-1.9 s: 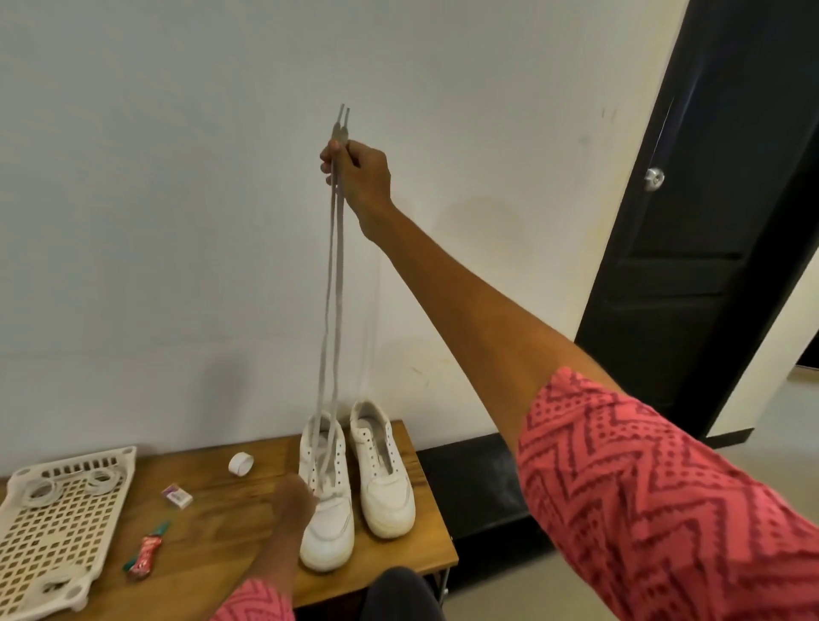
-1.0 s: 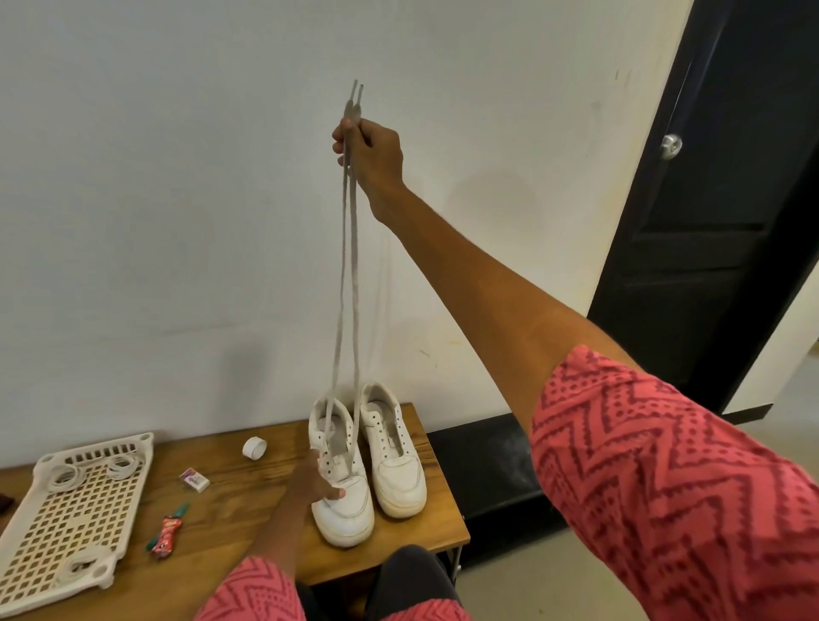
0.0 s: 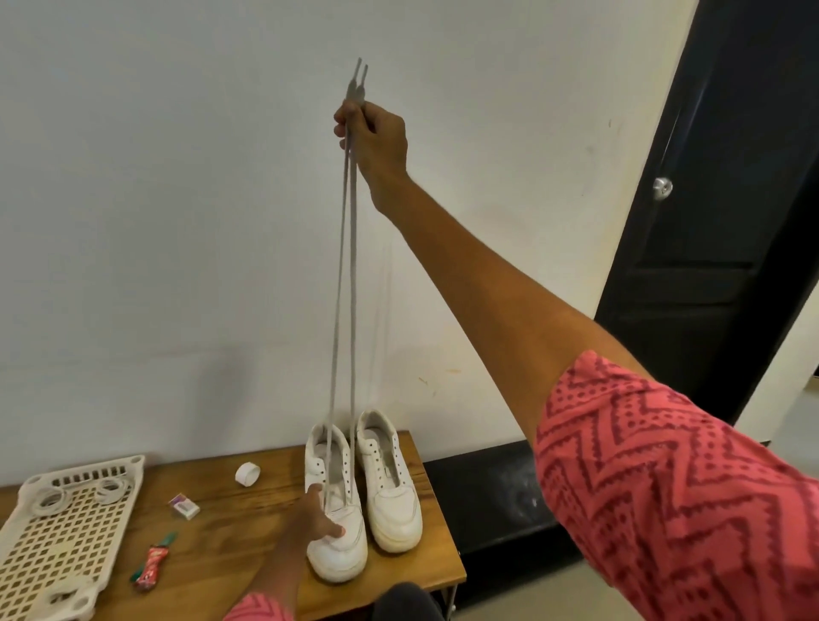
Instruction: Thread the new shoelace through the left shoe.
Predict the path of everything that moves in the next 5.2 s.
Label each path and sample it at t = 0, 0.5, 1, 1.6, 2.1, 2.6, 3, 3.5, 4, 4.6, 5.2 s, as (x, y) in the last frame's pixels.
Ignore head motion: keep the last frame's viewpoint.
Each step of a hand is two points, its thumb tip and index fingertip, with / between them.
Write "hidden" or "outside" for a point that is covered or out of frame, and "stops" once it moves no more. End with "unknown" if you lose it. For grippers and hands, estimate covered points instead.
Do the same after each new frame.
white shoelace: (346, 282) (342, 305) (341, 313) (294, 563) (290, 559) (256, 528) (246, 537) (240, 545) (237, 547) (233, 553) (234, 554)
left hand: (347, 533)/(317, 487) (302, 318)/(307, 335) (339, 212)/(351, 216) (204, 460)/(205, 466) (290, 499)/(296, 499) (328, 491)/(320, 504) (318, 501)/(320, 502) (318, 500)/(320, 501) (317, 509)/(318, 504) (320, 508)/(320, 502) (305, 505)/(311, 506)
right hand: (348, 110)/(334, 127) (337, 116)/(322, 133) (338, 114)/(322, 136) (410, 282)/(407, 290) (342, 453)/(342, 460) (334, 504)/(335, 506) (336, 502)/(333, 504) (334, 496)/(332, 497) (330, 503)/(332, 504) (329, 497)/(334, 499) (328, 503)/(325, 488)

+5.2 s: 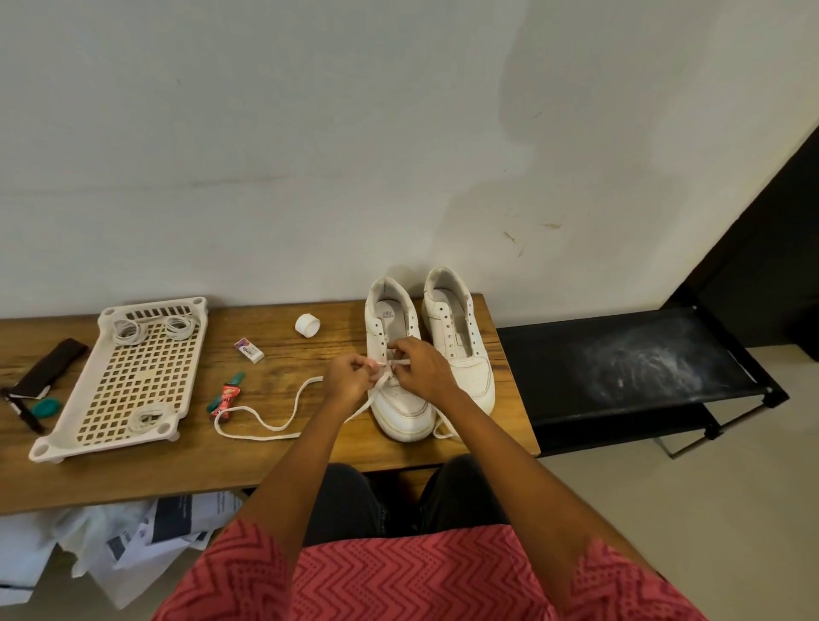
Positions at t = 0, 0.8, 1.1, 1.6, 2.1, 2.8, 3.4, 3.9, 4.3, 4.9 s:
white shoelace: (298, 403) (290, 407) (296, 404) (313, 381) (299, 392) (289, 382) (292, 392) stops
left hand: (368, 364)/(375, 366) (371, 357)/(373, 350) (370, 362)/(371, 361) (272, 348)/(263, 345) (377, 372)/(378, 371) (341, 363)/(345, 355) (390, 363)/(383, 369) (383, 367)/(380, 365) (384, 361)/(377, 368) (369, 370)/(374, 360)
right hand: (392, 365)/(389, 349) (410, 361)/(399, 352) (410, 357)/(396, 352) (414, 360)/(396, 350) (415, 359)/(397, 350) (415, 361)/(397, 349) (400, 366)/(395, 351) stops

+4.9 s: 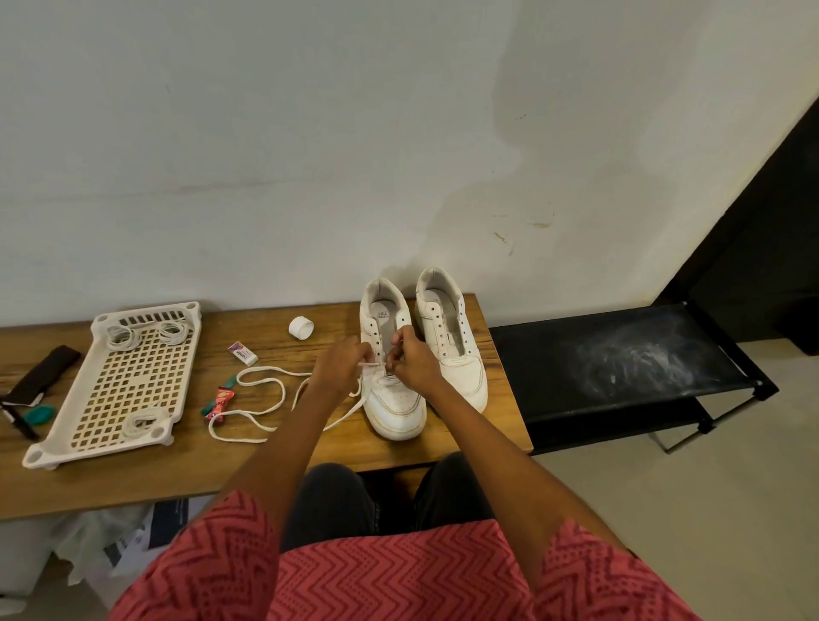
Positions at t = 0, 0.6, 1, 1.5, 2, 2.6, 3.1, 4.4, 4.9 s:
white shoelace: (284, 396) (284, 395) (282, 391) (314, 373) (338, 367) (330, 410) (337, 413) (315, 383) (318, 383)
left hand: (362, 371)/(367, 361) (365, 365)/(367, 363) (333, 411)/(346, 395) (273, 331)/(302, 291) (254, 287)/(257, 280) (345, 332)/(354, 326) (349, 359)/(360, 329) (397, 358)/(399, 356) (402, 353)/(400, 351)
right hand: (392, 363)/(393, 345) (378, 375)/(374, 358) (347, 399)/(344, 391) (361, 338)/(366, 306) (327, 328)/(335, 292) (342, 326)/(363, 312) (374, 340)/(382, 335) (410, 355)/(409, 358) (417, 352)/(413, 360)

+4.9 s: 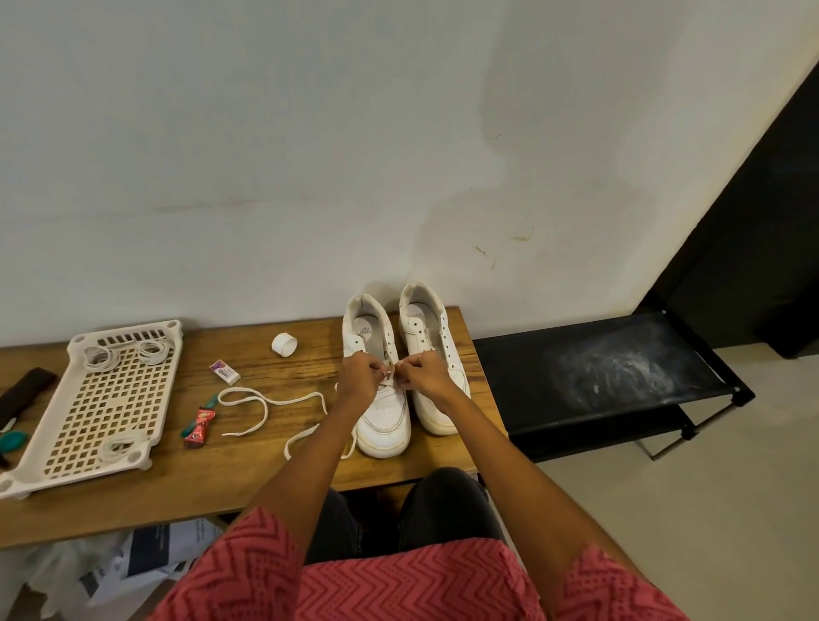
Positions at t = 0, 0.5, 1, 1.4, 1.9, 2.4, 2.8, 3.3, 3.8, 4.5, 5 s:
white shoelace: (301, 401) (302, 399) (305, 399) (305, 399) (397, 371) (401, 371) (380, 385) (403, 369) (380, 385) (387, 384) (396, 372)
right hand: (400, 368)/(397, 375) (401, 380)/(395, 370) (399, 380)/(396, 369) (402, 365)/(401, 368) (497, 315)/(489, 310) (531, 277)/(529, 269) (395, 378)/(402, 376) (538, 300)/(534, 303) (396, 375)/(403, 372) (403, 377)/(405, 366) (426, 353)/(431, 346)

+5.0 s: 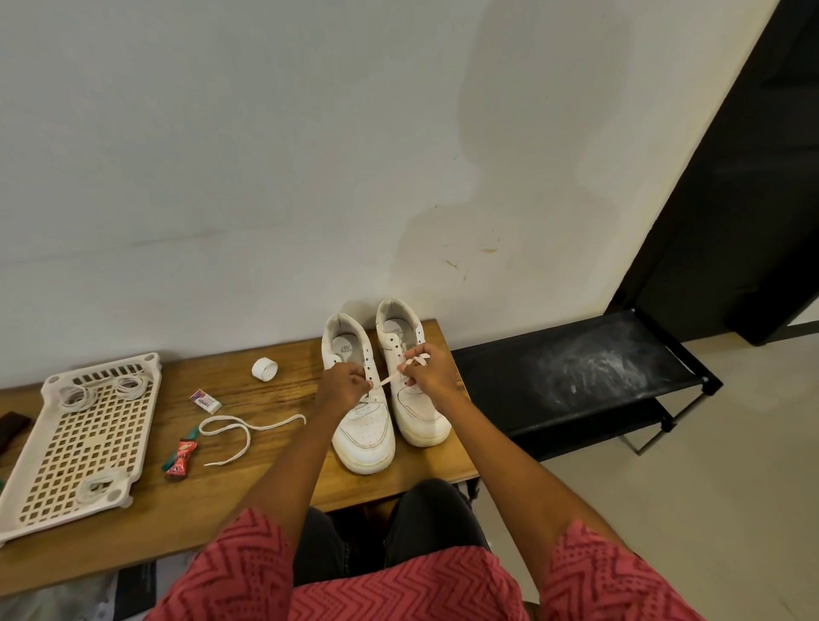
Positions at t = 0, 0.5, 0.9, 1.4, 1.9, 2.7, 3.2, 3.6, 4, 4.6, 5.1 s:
white shoelace: (375, 388) (363, 400) (358, 396) (348, 404) (347, 406) (314, 390) (299, 413) (251, 432) (259, 423) (241, 432) (240, 430)
left hand: (370, 382)/(367, 379) (325, 377)/(329, 375) (353, 377)/(336, 389) (337, 394)/(339, 391) (336, 394)/(335, 388) (277, 386)/(280, 388) (273, 386)/(277, 373) (334, 393)/(334, 394) (194, 436)/(182, 427) (342, 393)/(336, 396) (312, 399)/(310, 403)
right hand: (403, 367)/(407, 360) (437, 304)/(429, 313) (354, 372)/(354, 371) (355, 389)/(350, 391) (351, 386)/(350, 387) (338, 399)/(345, 381) (337, 387)/(347, 382) (341, 381)/(346, 384) (344, 379)/(347, 382) (347, 379)/(350, 381) (347, 385)/(350, 382)

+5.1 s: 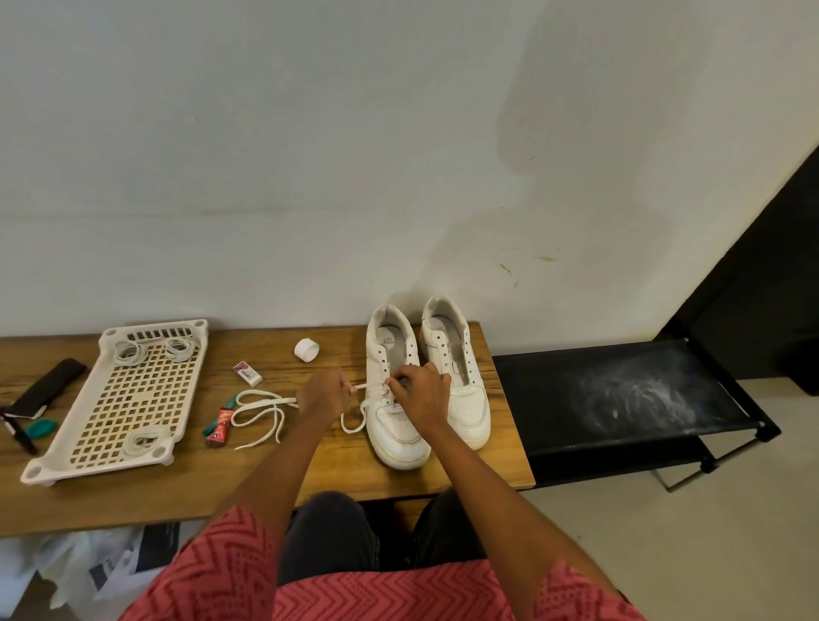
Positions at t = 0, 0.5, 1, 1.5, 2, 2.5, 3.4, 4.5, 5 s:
white shoelace: (282, 407) (286, 408) (274, 413) (283, 446) (306, 381) (316, 434) (341, 423) (354, 444) (355, 445)
left hand: (353, 386)/(351, 390) (379, 411)/(372, 406) (358, 404)/(350, 401) (296, 328)/(297, 335) (203, 274)/(228, 252) (306, 320)/(299, 309) (331, 406)/(314, 395) (399, 375)/(397, 370) (398, 373)/(396, 375)
right hand: (390, 377)/(393, 374) (418, 394)/(414, 385) (409, 397)/(405, 378) (370, 365)/(368, 381) (338, 362)/(343, 326) (308, 358)/(328, 312) (401, 363)/(402, 367) (412, 373)/(411, 377) (413, 373)/(412, 374)

